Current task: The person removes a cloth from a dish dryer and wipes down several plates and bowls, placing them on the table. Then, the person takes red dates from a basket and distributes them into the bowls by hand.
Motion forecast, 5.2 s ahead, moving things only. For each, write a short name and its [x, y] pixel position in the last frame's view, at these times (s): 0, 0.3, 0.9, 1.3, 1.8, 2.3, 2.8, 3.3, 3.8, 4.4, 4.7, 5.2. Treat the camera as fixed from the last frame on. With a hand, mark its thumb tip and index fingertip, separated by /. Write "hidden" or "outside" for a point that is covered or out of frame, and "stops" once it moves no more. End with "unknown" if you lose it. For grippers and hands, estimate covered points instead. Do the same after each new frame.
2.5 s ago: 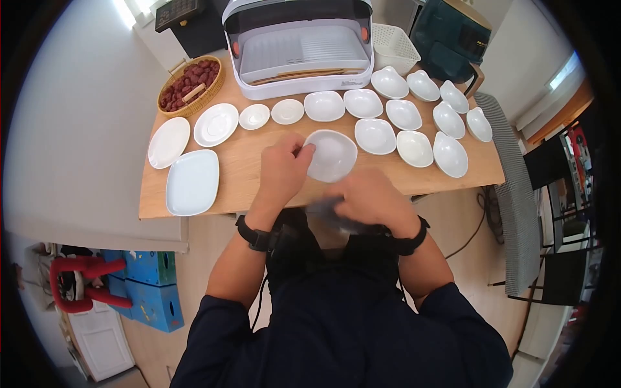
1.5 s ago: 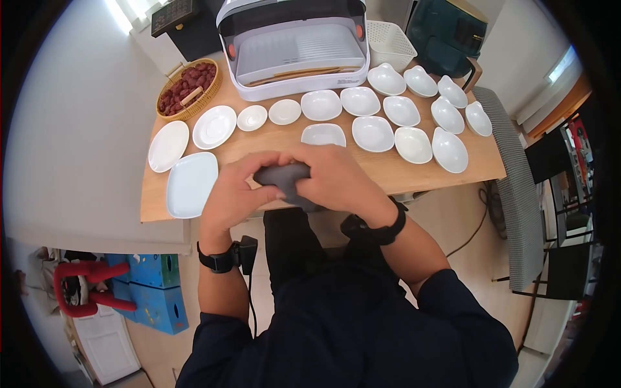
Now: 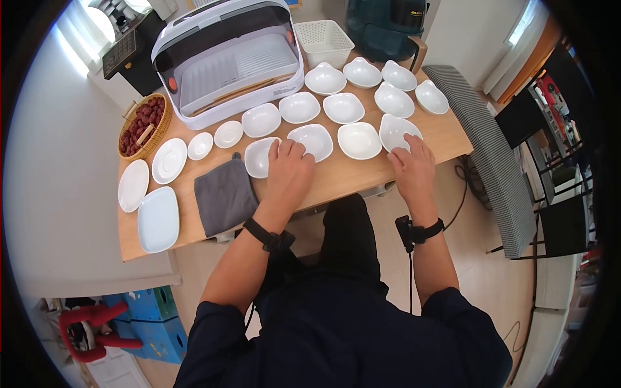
white teardrop bowl: [400, 134] [395, 133] [392, 135] [392, 133] [387, 136] stops
wicker basket of red dates: [144, 126] [144, 126] [144, 126] [144, 126] [144, 126] [144, 126] [144, 126] [140, 122] [137, 121] [121, 143] [167, 154] [258, 117]
left hand: [310, 166]/[307, 163] [326, 167]/[322, 157] [348, 166]/[342, 158] [340, 167]/[336, 155] [231, 195]/[216, 181] [172, 163]/[169, 159] [137, 131]/[147, 130] [130, 128]/[135, 125] [122, 133]/[124, 134] [99, 185]/[103, 181] [126, 206]/[133, 199] [166, 190]/[179, 183]
right hand: [393, 157]/[396, 152] [388, 157]/[392, 152] [384, 158]/[388, 154] [383, 155]/[387, 149] [257, 227]/[253, 210] [241, 213]/[242, 199] [245, 210]/[249, 207] [244, 210]/[249, 207] [244, 210]/[248, 206] [195, 174]/[200, 162] [195, 137]/[202, 133] [303, 122]/[299, 104]

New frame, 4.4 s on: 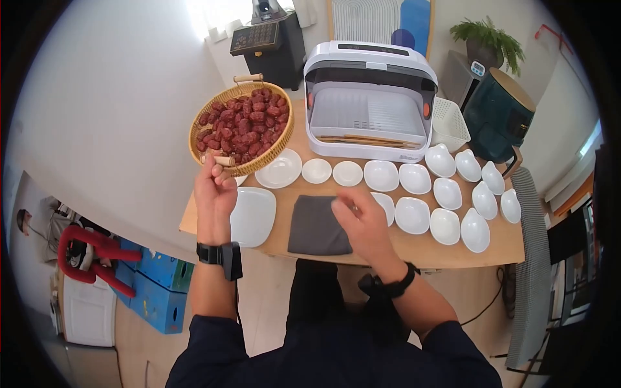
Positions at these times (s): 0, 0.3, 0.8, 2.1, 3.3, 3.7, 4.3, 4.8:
wicker basket of red dates: [242, 127] [296, 166] [390, 176] [360, 218] [336, 197] [340, 200] stops
handful of red dates: hidden hidden hidden [373, 234] [447, 154] [440, 155] [439, 165] [439, 165]
left hand: [207, 155]/[214, 153] [239, 195]/[251, 193] [301, 206]/[307, 203] [315, 236]/[329, 212] [296, 218]/[302, 196] [299, 219]/[306, 196] stops
right hand: [335, 206]/[338, 195] [347, 173]/[342, 167] [434, 203]/[432, 184] [365, 244]/[367, 216] [441, 163]/[444, 151] [435, 165]/[437, 154] [457, 152]/[455, 152] [365, 232]/[358, 201]

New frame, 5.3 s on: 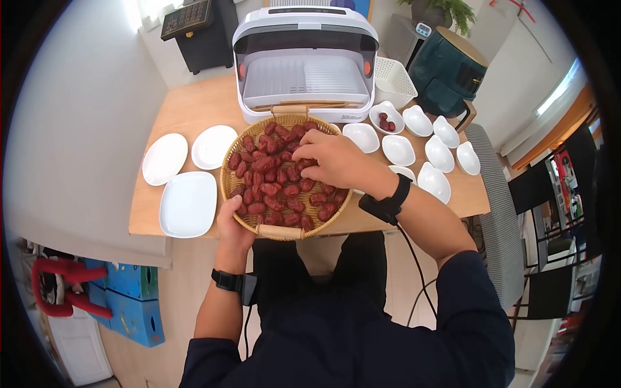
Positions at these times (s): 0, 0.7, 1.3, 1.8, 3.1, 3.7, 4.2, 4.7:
handful of red dates: [306, 163] [415, 115] [412, 124] stops
handful of red dates: hidden hidden hidden [296, 188] [445, 119] [443, 129] [441, 140] [441, 140]
right hand: [307, 173]/[298, 159] [415, 123]/[413, 117] [345, 182]/[339, 169] [302, 201]/[285, 181] [442, 126]/[440, 118] [428, 119]/[426, 112] [327, 193]/[310, 179] [319, 185]/[306, 178]

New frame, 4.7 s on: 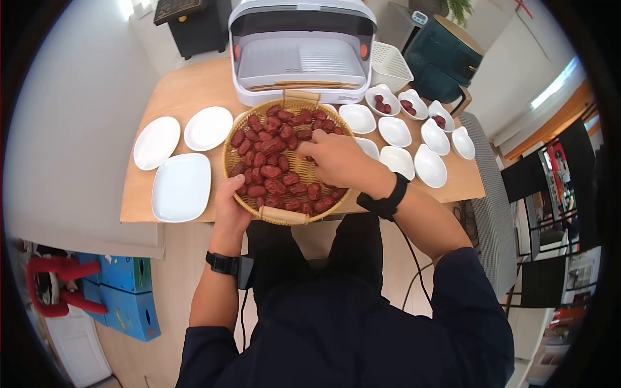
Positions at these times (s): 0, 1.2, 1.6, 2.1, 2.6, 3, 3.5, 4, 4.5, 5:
handful of red dates: [310, 157] [380, 116] [394, 134] stops
handful of red dates: hidden hidden hidden [319, 191] [314, 194] [317, 192] [318, 184] [365, 102] [354, 122] [354, 122]
right hand: [318, 163]/[305, 156] [377, 125]/[373, 112] [398, 133]/[390, 123] [325, 193]/[312, 182] [321, 204]/[310, 191] [320, 198]/[304, 191] [324, 189]/[308, 181] [360, 115]/[354, 100] [361, 115]/[355, 106] [296, 201]/[281, 182]

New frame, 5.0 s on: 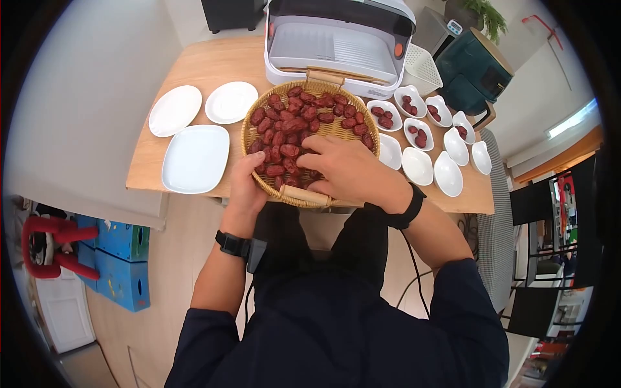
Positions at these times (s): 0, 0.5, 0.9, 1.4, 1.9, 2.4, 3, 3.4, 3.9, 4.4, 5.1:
handful of red dates: [314, 174] [318, 181] [309, 183] [391, 145] [387, 155] stops
handful of red dates: hidden hidden hidden hidden hidden [329, 191] [353, 175] [347, 176] [342, 159] [421, 165] [422, 168]
right hand: [316, 187]/[304, 166] [325, 190]/[319, 176] [318, 189]/[310, 179] [392, 151]/[389, 141] [384, 141]/[380, 133] [336, 196]/[326, 192] [360, 184]/[355, 174] [356, 184]/[348, 176] [352, 160]/[341, 154] [422, 165]/[416, 156] [324, 148]/[321, 126]

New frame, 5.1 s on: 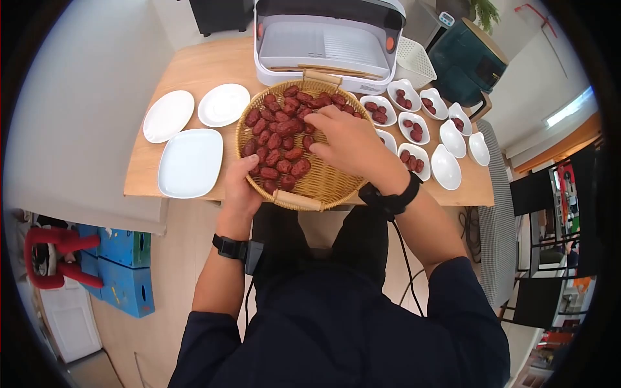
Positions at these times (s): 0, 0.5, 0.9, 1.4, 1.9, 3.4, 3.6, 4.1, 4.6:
handful of red dates: [310, 135] [310, 138] [320, 137] [306, 122] [318, 128] hidden [442, 169] stops
handful of red dates: hidden hidden hidden hidden hidden hidden [349, 178] [300, 173] [340, 148]
right hand: [316, 146]/[312, 124] [316, 150]/[308, 131] [324, 148]/[317, 134] [316, 132]/[300, 110] [324, 136]/[315, 123] [425, 149]/[423, 145] [357, 174]/[353, 166] [311, 174]/[293, 163] [342, 159]/[328, 140]

